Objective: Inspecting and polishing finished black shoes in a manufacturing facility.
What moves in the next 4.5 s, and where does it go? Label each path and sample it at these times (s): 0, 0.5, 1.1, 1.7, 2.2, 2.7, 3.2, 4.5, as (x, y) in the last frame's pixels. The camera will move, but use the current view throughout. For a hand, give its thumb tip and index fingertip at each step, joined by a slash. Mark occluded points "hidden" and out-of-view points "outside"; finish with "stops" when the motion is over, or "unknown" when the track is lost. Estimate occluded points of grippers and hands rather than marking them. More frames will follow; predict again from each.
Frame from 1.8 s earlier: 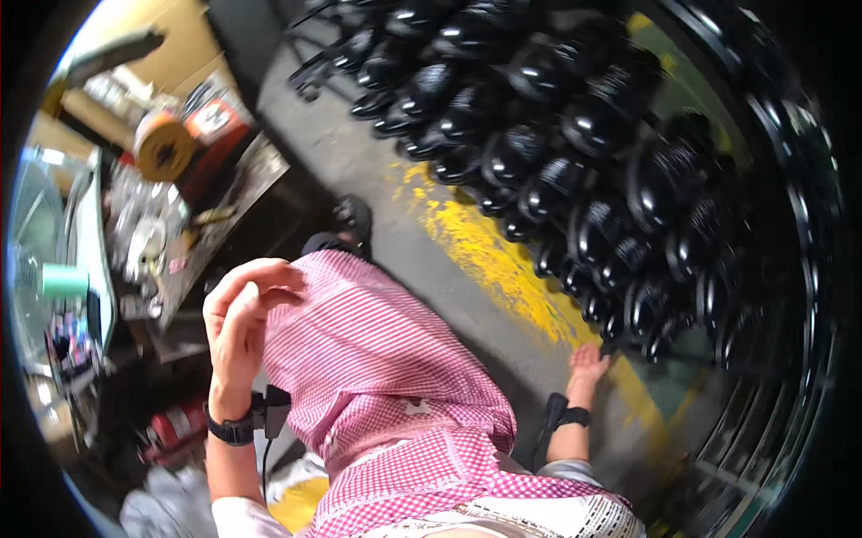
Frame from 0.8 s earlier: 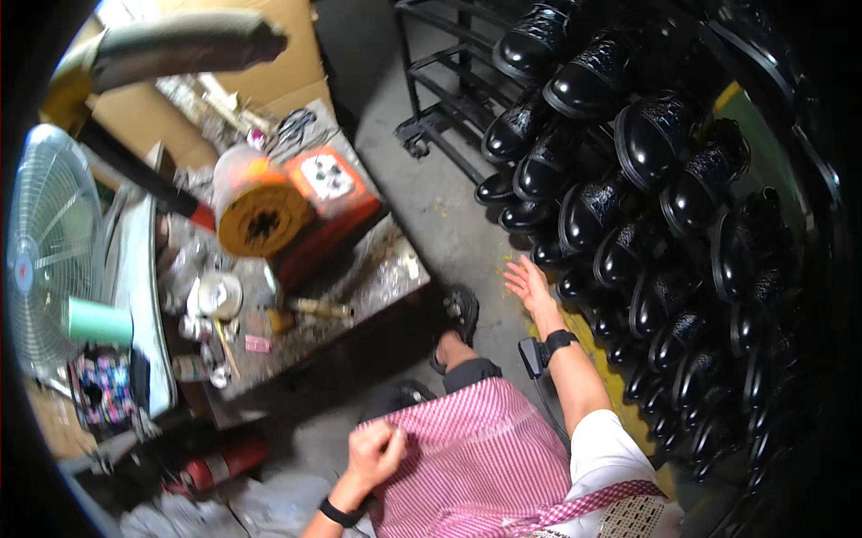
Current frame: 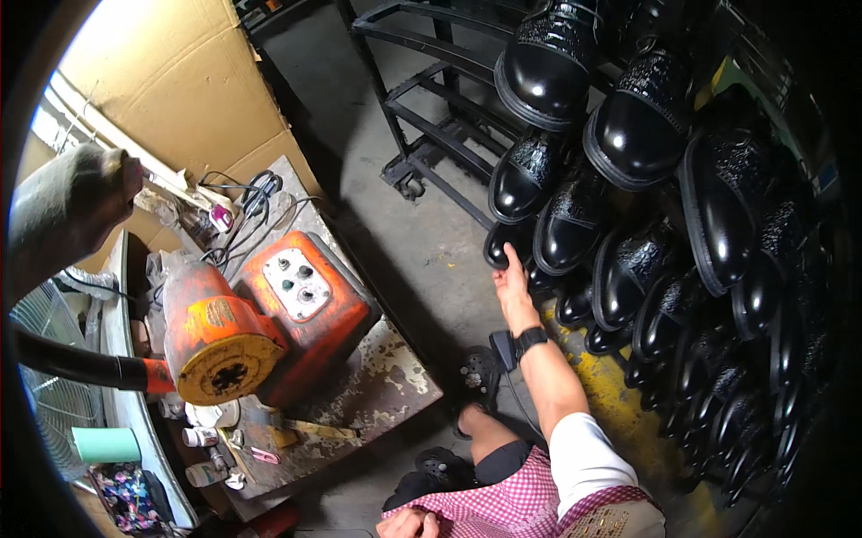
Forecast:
black leather dress shoe: (505, 245) (487, 356) (372, 328) (191, 257) (242, 434) (275, 454) (220, 358) (359, 526)
left hand: (429, 512)/(426, 515) (452, 521)/(443, 532) (448, 519)/(439, 530) (445, 521)/(433, 532) (440, 521)/(432, 531) (443, 520)/(433, 528) (440, 522)/(431, 532) (430, 521)/(424, 533)
right hand: (505, 245)/(506, 249) (551, 385)/(542, 348) (523, 311)/(475, 307) (368, 208)/(309, 221) (468, 392)/(441, 308) (491, 395)/(499, 303) (429, 312)/(429, 224) (537, 371)/(550, 310)

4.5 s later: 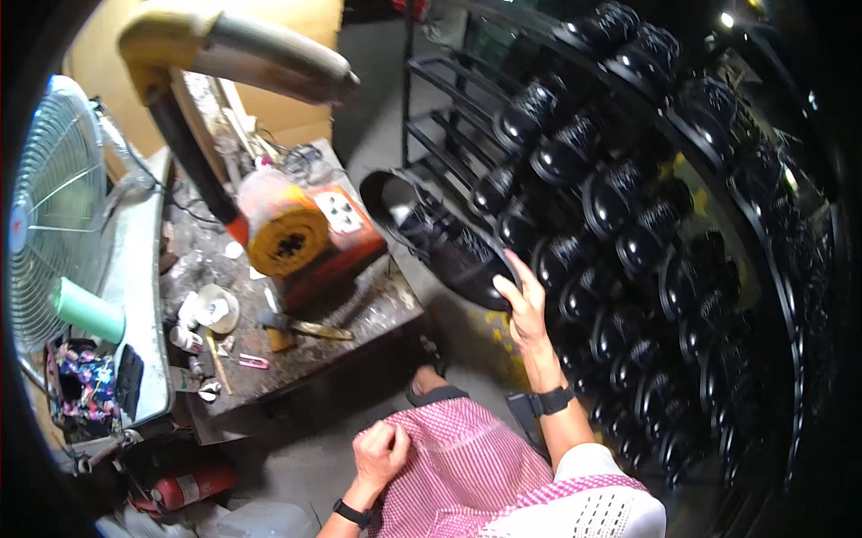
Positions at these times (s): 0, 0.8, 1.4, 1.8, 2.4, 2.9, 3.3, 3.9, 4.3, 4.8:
black leather dress shoe: (442, 239) (488, 238) (494, 188) stops
black leather dress shoe: (511, 257) (511, 257) (492, 257) (498, 288) (462, 267) (378, 187) (362, 149) (370, 155) (381, 223) (403, 206)
right hand: (495, 281)/(504, 252) (482, 269)/(489, 265) (496, 266)/(488, 275) (510, 335)/(503, 338) (505, 316)/(482, 318) (447, 227)/(430, 238) (423, 178)/(394, 182) (432, 190)/(388, 197) (447, 289)/(436, 257) (444, 274)/(473, 231)

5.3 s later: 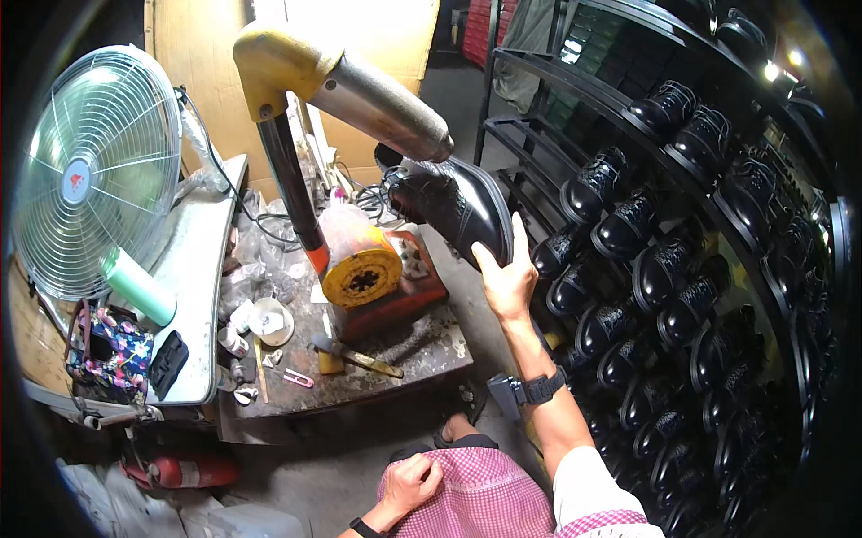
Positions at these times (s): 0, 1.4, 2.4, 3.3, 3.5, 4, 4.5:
black leather dress shoe: (451, 206) (547, 310) stops
black leather dress shoe: (576, 354) (576, 354) (548, 390) (477, 267) (471, 245) (463, 231) (486, 257)
right hand: (476, 248)/(518, 216) (528, 340)/(524, 353) (560, 436)/(549, 430) (515, 326)/(500, 311) (508, 292)/(490, 286) (502, 268)/(484, 267) (531, 317)/(514, 313)

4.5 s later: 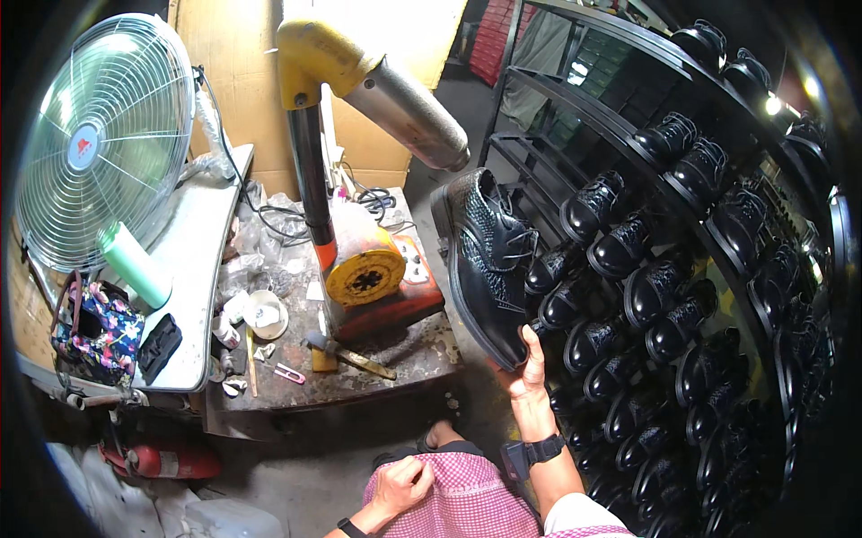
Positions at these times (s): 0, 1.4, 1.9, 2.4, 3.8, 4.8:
black leather dress shoe: (488, 266) (465, 204) (473, 210) (466, 184) (529, 370) (558, 368)
black leather dress shoe: (567, 390) (567, 390) (567, 390) (567, 390) (567, 390) (530, 426)
right hand: (526, 327)/(509, 322) (484, 249)/(522, 214) (499, 260)/(535, 227) (493, 226)/(524, 190) (535, 381)/(526, 394) (564, 471)/(554, 468)

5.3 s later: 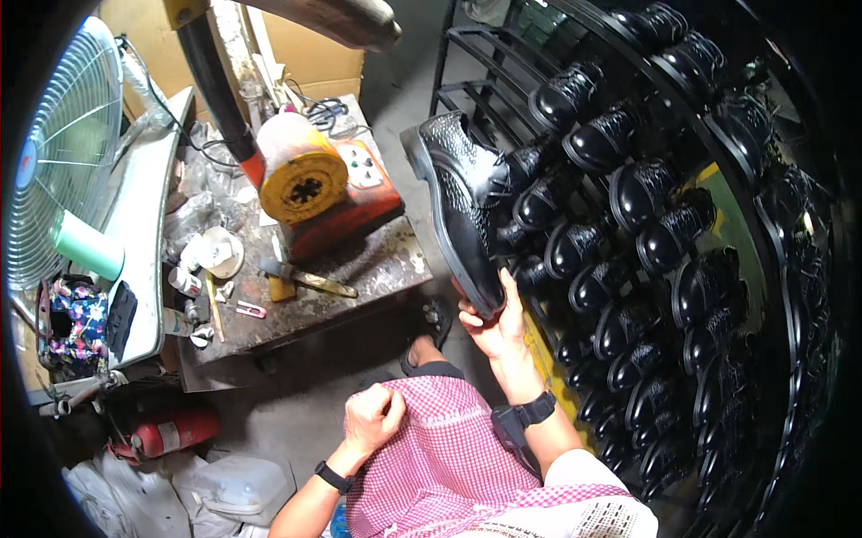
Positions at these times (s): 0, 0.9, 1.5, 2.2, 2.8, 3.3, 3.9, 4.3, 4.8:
black leather dress shoe: (461, 208) (409, 82) (419, 172) (413, 102) (433, 134) (534, 362) (543, 306) stops
black leather dress shoe: (568, 346) (568, 346) (568, 346) (568, 346) (568, 346) (568, 346) (568, 346) (569, 348) (568, 375)
right hand: (506, 271)/(471, 270) (449, 117)/(413, 119) (473, 243)/(464, 220) (441, 147)/(492, 103) (473, 190)/(515, 158) (555, 410)/(555, 396) (539, 322)/(531, 333) (576, 348)/(563, 354) (572, 418)/(561, 417)

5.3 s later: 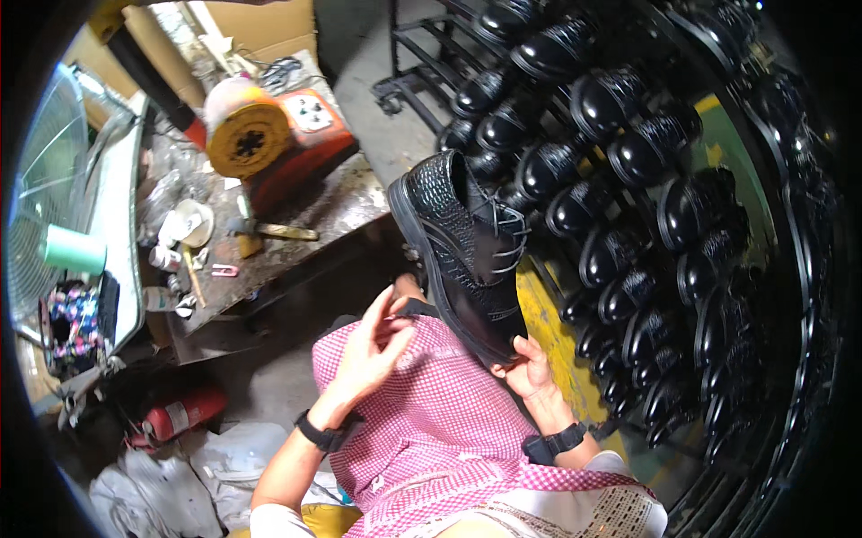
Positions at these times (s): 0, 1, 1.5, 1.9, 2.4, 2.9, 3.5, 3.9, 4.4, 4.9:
black leather dress shoe: (462, 256) (363, 106) (343, 50) (336, 48) (328, 22) (340, 65) (320, 8) (391, 67) (489, 252) (453, 255)
left hand: (410, 334)/(392, 290) (360, 337)/(356, 322) (359, 334)/(356, 322) (360, 335)/(358, 322) (359, 337)/(358, 322) (358, 335)/(356, 322) (357, 335)/(356, 322) (353, 335)/(354, 324) (346, 334)/(350, 322) (393, 279)/(365, 231)
right hand: (517, 338)/(503, 327) (437, 162)/(426, 157) (413, 94)/(402, 99) (399, 76)/(387, 82) (385, 40)/(365, 49) (388, 97)/(396, 89) (358, 48)/(400, 3) (452, 135)/(493, 102) (542, 300)/(545, 275) (530, 298)/(525, 263)

